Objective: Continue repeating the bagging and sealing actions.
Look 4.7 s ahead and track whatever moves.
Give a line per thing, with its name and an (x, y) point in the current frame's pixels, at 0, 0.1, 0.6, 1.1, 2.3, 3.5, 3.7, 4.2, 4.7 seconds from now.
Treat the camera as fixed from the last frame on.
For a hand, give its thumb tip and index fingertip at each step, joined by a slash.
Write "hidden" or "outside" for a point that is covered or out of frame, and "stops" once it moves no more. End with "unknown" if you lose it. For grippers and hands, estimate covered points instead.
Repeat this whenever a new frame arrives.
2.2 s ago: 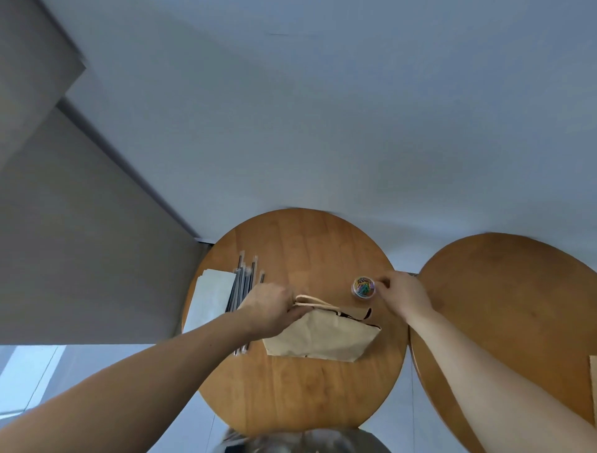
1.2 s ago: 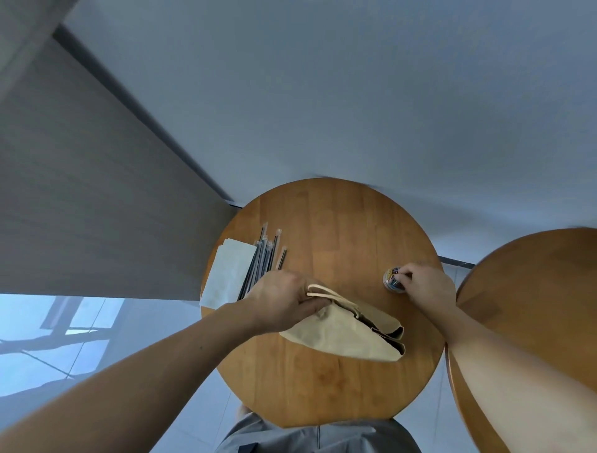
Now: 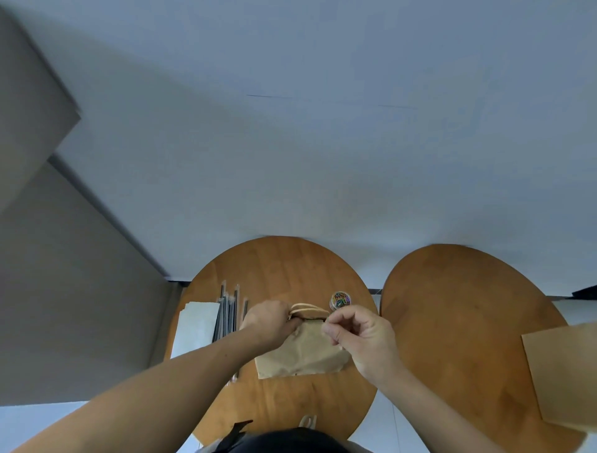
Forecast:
brown paper bag: (300, 350) (300, 351) (299, 350) (303, 349) (303, 348) (303, 349) (301, 349) (307, 345) (309, 339)
left hand: (299, 315)/(285, 324) (299, 316)/(286, 323) (302, 313)/(289, 324) (309, 317)/(303, 317) (307, 310)/(296, 321) (302, 318)/(298, 321) (303, 316)/(300, 318) (266, 349)/(266, 330) (263, 327)/(264, 344)
right hand: (324, 325)/(328, 322) (320, 329)/(324, 315) (318, 329)/(315, 326) (316, 314)/(310, 304) (312, 308)/(306, 304) (309, 315)/(313, 319) (308, 314)/(306, 313) (346, 334)/(346, 306) (348, 314)/(353, 310)

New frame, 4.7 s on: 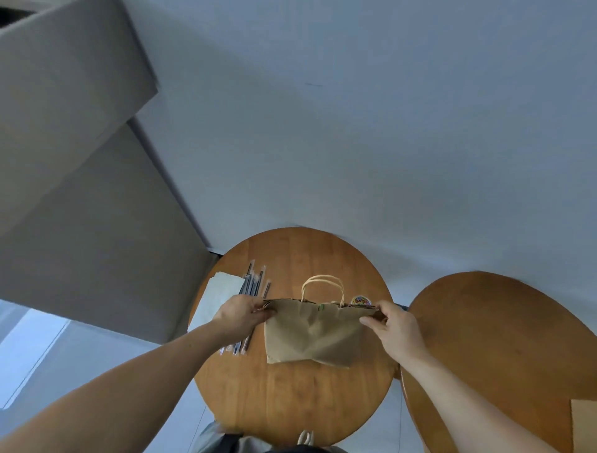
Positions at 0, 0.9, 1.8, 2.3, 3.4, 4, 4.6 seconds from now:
brown paper bag: (315, 331) (82, 166) hidden outside outside outside hidden
left hand: (274, 308)/(271, 322) outside unknown
right hand: (360, 317)/(367, 314) (229, 72)/(233, 66) unknown

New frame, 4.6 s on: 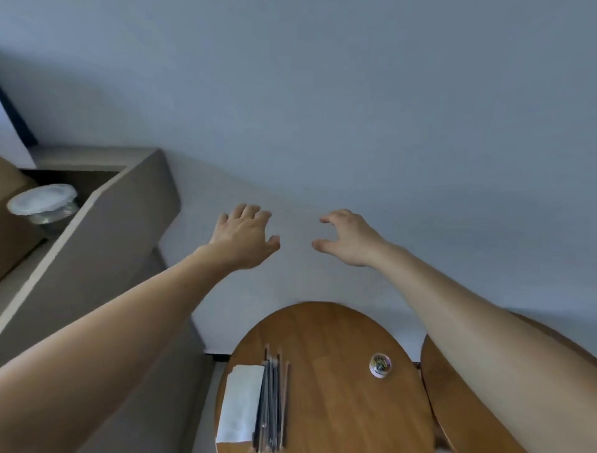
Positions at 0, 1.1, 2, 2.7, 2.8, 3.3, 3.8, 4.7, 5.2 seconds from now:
brown paper bag: hidden outside outside (341, 352) (325, 360) (319, 357) (345, 348) (353, 367) (334, 357)
left hand: (279, 233)/(267, 208) (547, 335)/(532, 309) (536, 345)/(515, 322) (331, 345)/(319, 328) (323, 354)/(312, 338) (339, 366)/(312, 366) (325, 360)/(316, 368) (330, 372)/(314, 364) (315, 375)/(302, 347)
right hand: (312, 241)/(322, 216) outside outside (356, 335)/(358, 340) (344, 348)/(345, 352) (340, 360)/(357, 356) (353, 358)/(360, 367) (370, 375)/(373, 379) (371, 374)/(365, 354)

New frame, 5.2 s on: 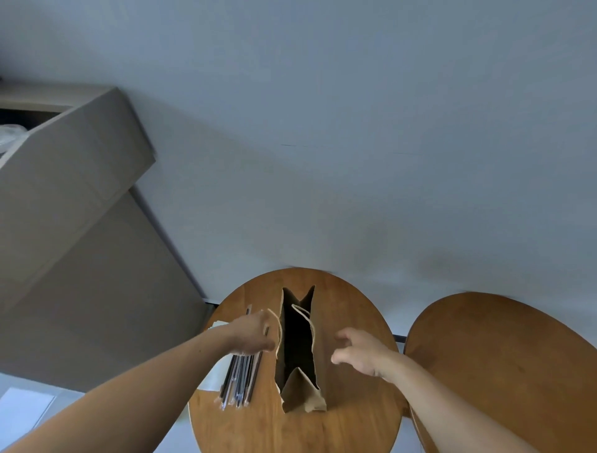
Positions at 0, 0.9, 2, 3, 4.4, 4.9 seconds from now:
brown paper bag: (298, 353) (298, 353) (298, 353) (298, 353) (305, 365) (300, 350)
clear lidded plastic cup: (9, 137) (9, 137) (5, 167) (119, 79) (294, 314) (293, 342)
left hand: (274, 347)/(270, 316) (126, 165)/(114, 123) outside (46, 115)/(38, 74) (276, 345)/(272, 351) (272, 352)/(271, 361)
right hand: (330, 356)/(333, 333) (182, 179)/(196, 156) outside (60, 52)/outside (302, 344)/(284, 295) (293, 366)/(297, 322)

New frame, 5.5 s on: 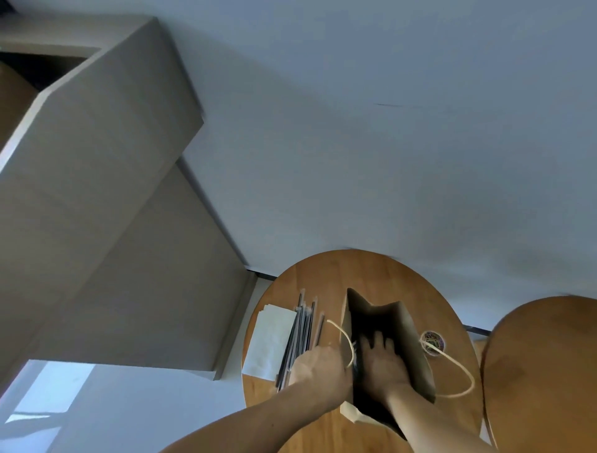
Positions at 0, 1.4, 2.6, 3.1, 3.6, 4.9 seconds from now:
brown paper bag: (382, 364) (371, 359) stops
white paper napkin: (269, 342) (269, 342) (269, 342) (267, 341) (269, 338) (303, 284)
wrapped black straw: (319, 332) (319, 332) (319, 332) (319, 332) (314, 341) (304, 294)
left hand: (343, 361)/(338, 358) (265, 303)/(269, 310) (247, 336)/(248, 331) (265, 330)/(267, 336) (269, 337)/(270, 334) (309, 275)/(311, 271)
right hand: (353, 366)/(358, 334) (286, 294)/(281, 300) (278, 341)/(280, 342) (276, 348)/(282, 334) (313, 353)/(318, 354) (301, 306)/(309, 301)

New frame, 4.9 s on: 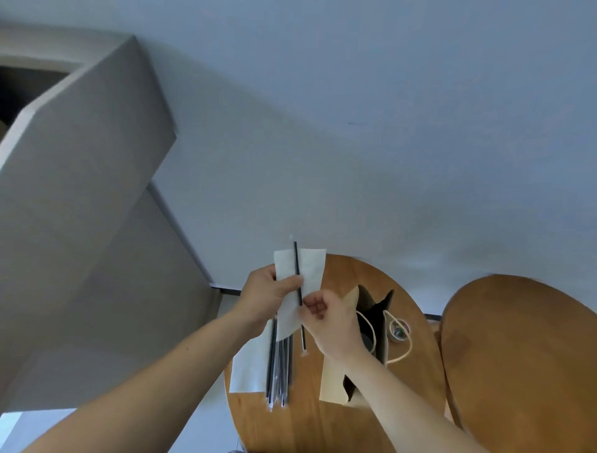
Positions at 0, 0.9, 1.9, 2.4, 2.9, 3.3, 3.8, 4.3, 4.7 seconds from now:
brown paper bag: (356, 349) (356, 349) (368, 354) (369, 346) (366, 347) (366, 349) (357, 349) (360, 371) (374, 375)
white paper napkin: (298, 285) (440, 246) (360, 321) (355, 349) (364, 356) (369, 350) hidden hidden hidden
wrapped black straw: (299, 294) (441, 248) (359, 314) (355, 351) (364, 351) (366, 353) hidden hidden hidden
left hand: (300, 277)/(301, 274) (350, 326)/(350, 291) (333, 346)/(341, 361) (336, 349)/(334, 361) (346, 342)/(346, 331) (358, 347)/(350, 335) (372, 366)/(359, 356) (346, 353)/(346, 364) (366, 360)/(370, 349)
right hand: (295, 307)/(303, 301) (430, 247)/(435, 251) (360, 326)/(362, 325) (352, 348)/(353, 349) (360, 324)/(366, 312) (424, 293)/(416, 312) (381, 365)/(362, 361) (398, 348)/(386, 319) (393, 352)/(392, 351)

